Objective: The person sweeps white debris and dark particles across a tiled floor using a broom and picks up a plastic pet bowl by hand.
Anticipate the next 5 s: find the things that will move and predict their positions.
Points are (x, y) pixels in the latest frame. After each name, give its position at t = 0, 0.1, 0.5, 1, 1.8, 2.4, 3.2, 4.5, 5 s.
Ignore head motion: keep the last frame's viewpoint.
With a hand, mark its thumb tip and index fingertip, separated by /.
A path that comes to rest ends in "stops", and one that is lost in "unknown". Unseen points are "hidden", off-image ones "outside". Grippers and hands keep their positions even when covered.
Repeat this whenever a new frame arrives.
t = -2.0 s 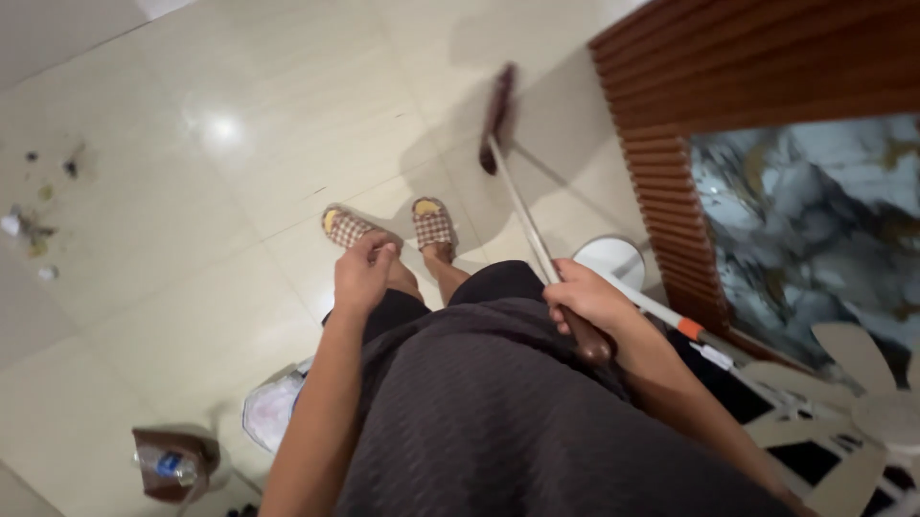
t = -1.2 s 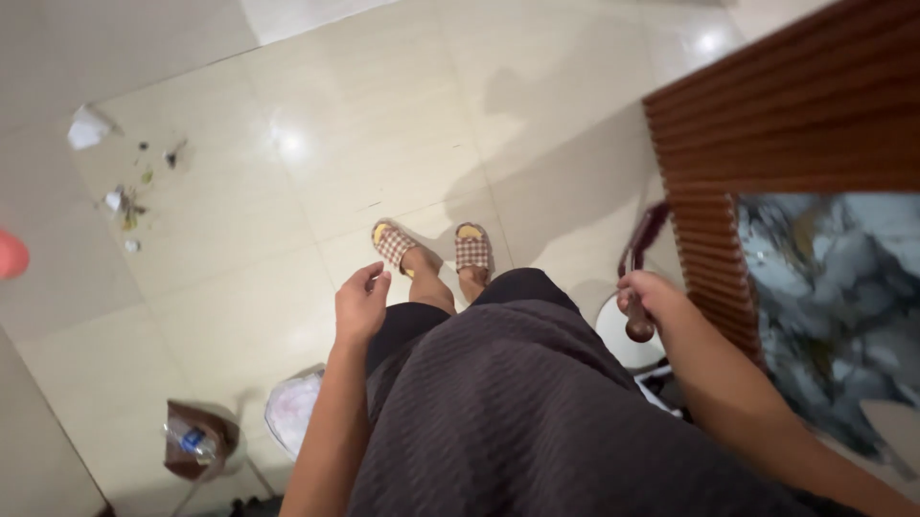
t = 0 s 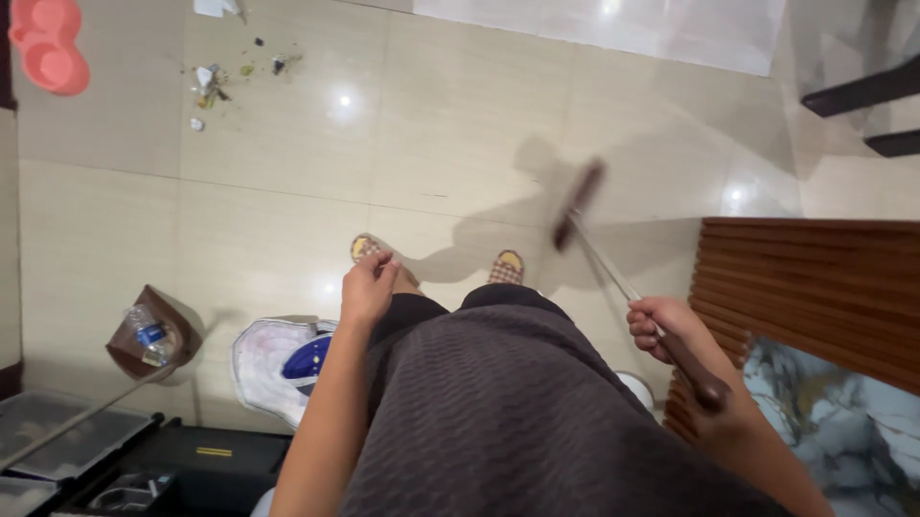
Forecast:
brown broom with metal handle: (611, 269) (598, 265) (393, 206) (260, 159) (257, 140) (245, 154) outside outside outside
left hand: (395, 261)/(387, 253) (367, 257)/(363, 249) (259, 258)/(257, 253) (215, 262)/(218, 258) (215, 249)/(220, 246) (228, 245)/(231, 242) (346, 66)/(342, 72) outside outside
right hand: (631, 304)/(644, 313) (603, 286)/(616, 296) (393, 235)/(399, 241) (322, 192)/(311, 197) (316, 186)/(307, 183) (256, 169)/(261, 171) (552, 30)/(555, 40) outside outside

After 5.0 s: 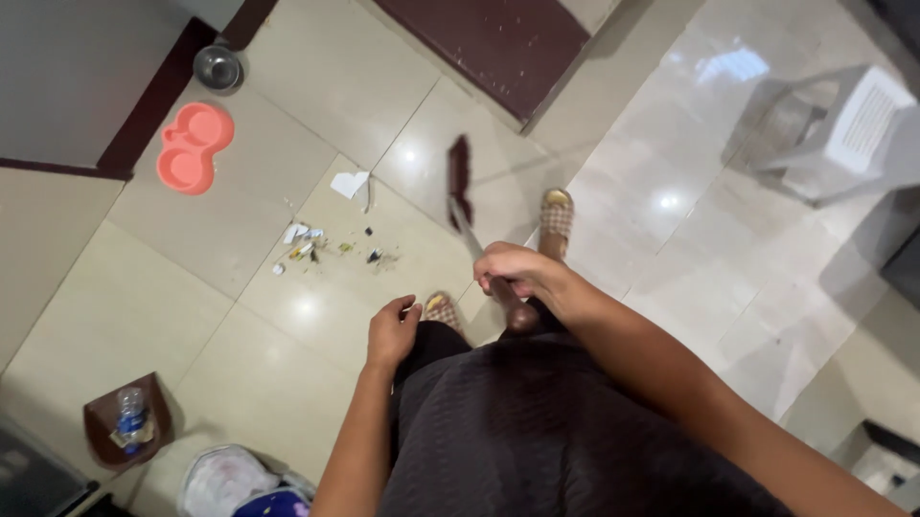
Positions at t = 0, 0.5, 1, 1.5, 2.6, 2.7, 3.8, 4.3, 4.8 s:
brown broom with metal handle: (473, 241) (564, 122) outside outside outside outside outside outside outside
left hand: (417, 306)/(410, 297) (523, 162)/(511, 160) (458, 120)/(448, 125) outside/(350, 4) outside outside outside outside outside
right hand: (483, 274)/(487, 282) (657, 162)/(618, 160) outside outside outside outside outside outside outside

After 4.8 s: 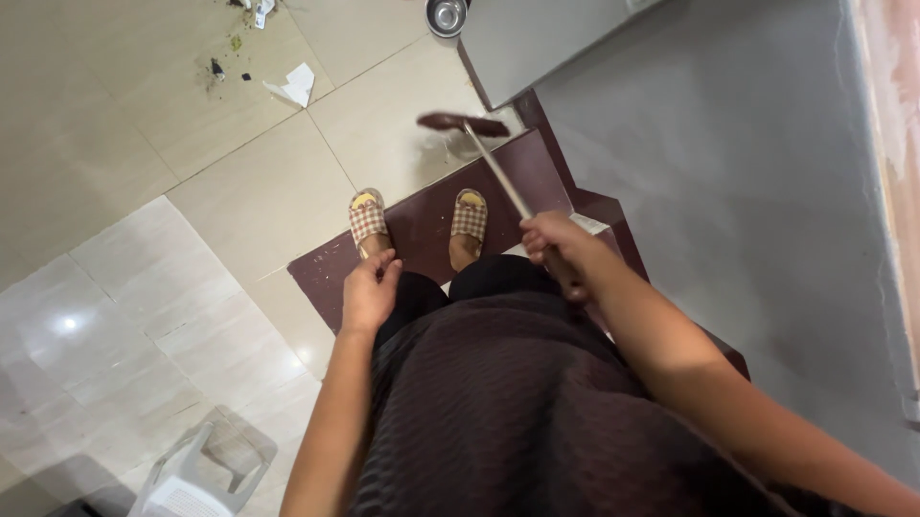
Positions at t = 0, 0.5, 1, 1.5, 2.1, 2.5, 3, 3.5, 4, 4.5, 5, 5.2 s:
brown broom with metal handle: (503, 182) (528, 194) (503, 186) (512, 178) (489, 195) (522, 206) (524, 193) (546, 185) (534, 205) (521, 203) stops
left hand: (398, 261)/(391, 250) (384, 262)/(379, 251) (382, 264)/(376, 253) (370, 257)/(364, 249) (379, 261)/(373, 251) (386, 253)/(380, 244) (418, 260)/(411, 249) (420, 268)/(414, 257) (425, 262)/(418, 252) (427, 267)/(419, 257) (425, 274)/(419, 263) (430, 274)/(422, 264)
right hand: (522, 223)/(532, 226) (551, 235)/(560, 239) (522, 234)/(525, 235) (540, 227)/(548, 225) (523, 242)/(531, 242) (565, 253)/(568, 240) (561, 231)/(566, 224) (590, 228)/(594, 220) (586, 252)/(589, 245) (569, 246)/(570, 238) (556, 234)/(559, 239) (564, 235)/(569, 239)

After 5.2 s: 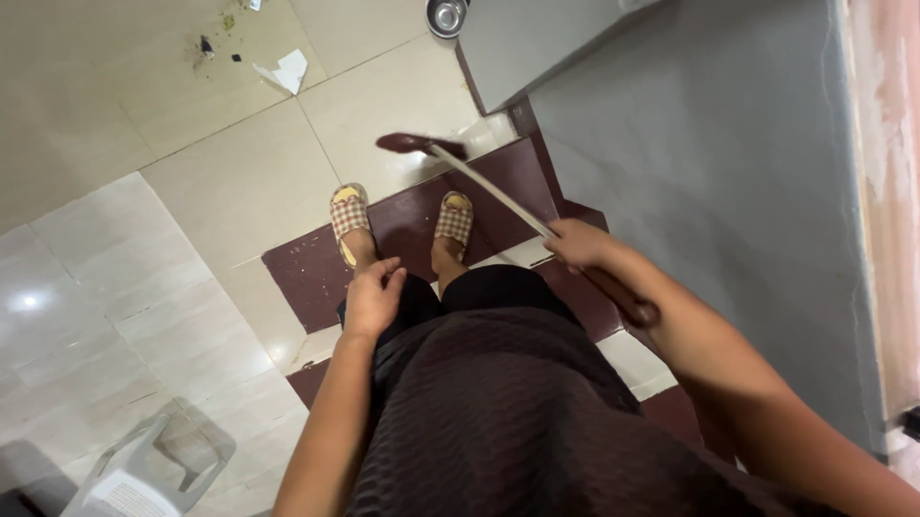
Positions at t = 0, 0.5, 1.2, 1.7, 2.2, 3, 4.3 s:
brown broom with metal handle: (506, 203) (490, 209) (505, 197) (510, 213) (526, 207) (556, 243) (517, 194)
left hand: (402, 270)/(395, 259) (395, 273)/(389, 262) (402, 269)/(395, 258) (401, 273)/(396, 262) (396, 269)/(390, 259) (372, 247)/(371, 231) (366, 253)/(360, 241)
right hand: (545, 241)/(549, 246) (530, 246)/(532, 254) (544, 237)/(548, 246) (537, 246)/(543, 255) (553, 237)/(560, 243) (591, 300)/(603, 284) (551, 236)/(550, 237)

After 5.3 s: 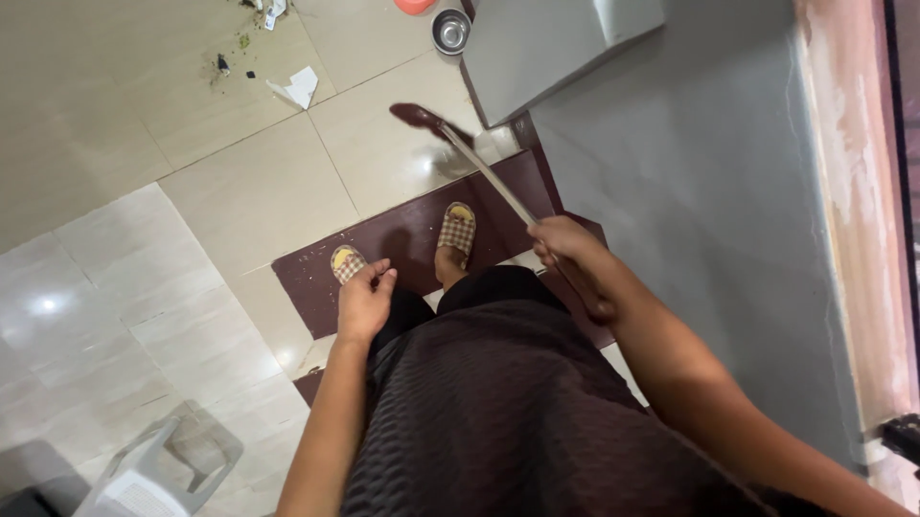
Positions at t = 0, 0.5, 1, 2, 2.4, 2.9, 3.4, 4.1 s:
brown broom with metal handle: (500, 188) (515, 213) (515, 211) (515, 216) (532, 204) (527, 204) (513, 217) (513, 225)
left hand: (393, 271)/(385, 262) (386, 281)/(380, 272) (389, 281)/(383, 271) (383, 284)/(376, 274) stops
right hand: (530, 227)/(536, 239) (544, 245)/(549, 254) (547, 243)/(553, 248) (550, 251)/(554, 254) (565, 236)/(569, 239) (560, 236)/(570, 245) (552, 255)/(554, 253) (556, 263)/(554, 251)

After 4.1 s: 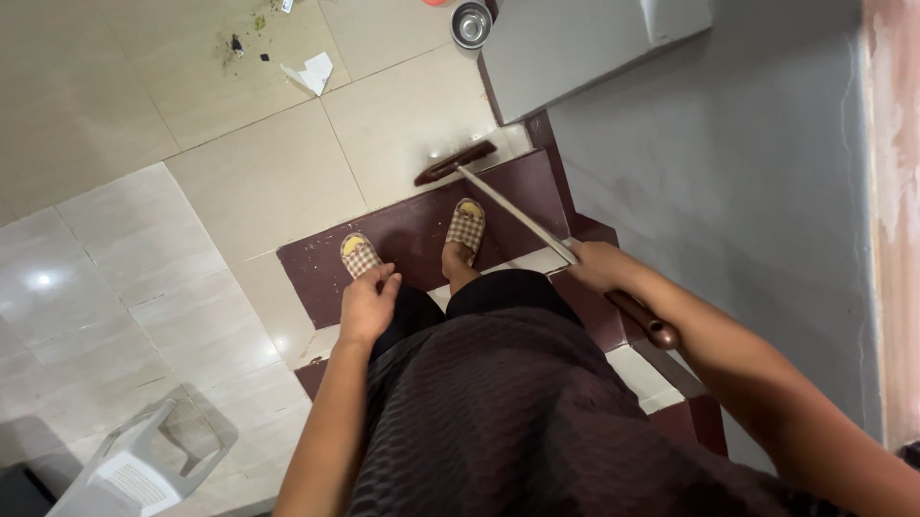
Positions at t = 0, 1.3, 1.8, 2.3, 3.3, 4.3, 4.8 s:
brown broom with metal handle: (529, 224) (483, 199) (478, 201) (513, 220) (533, 220) (510, 162) (508, 137)
left hand: (396, 275)/(390, 266) (398, 292)/(391, 284) (391, 288)/(385, 279) (397, 284)/(391, 275) (386, 284)/(382, 275) (391, 265)/(386, 257) (368, 287)/(362, 282)
right hand: (572, 265)/(569, 253) (518, 239)/(522, 240) (507, 236)/(512, 236) (544, 260)/(550, 261) (572, 257)/(571, 254) (563, 196)/(561, 190) (551, 152)/(546, 153)

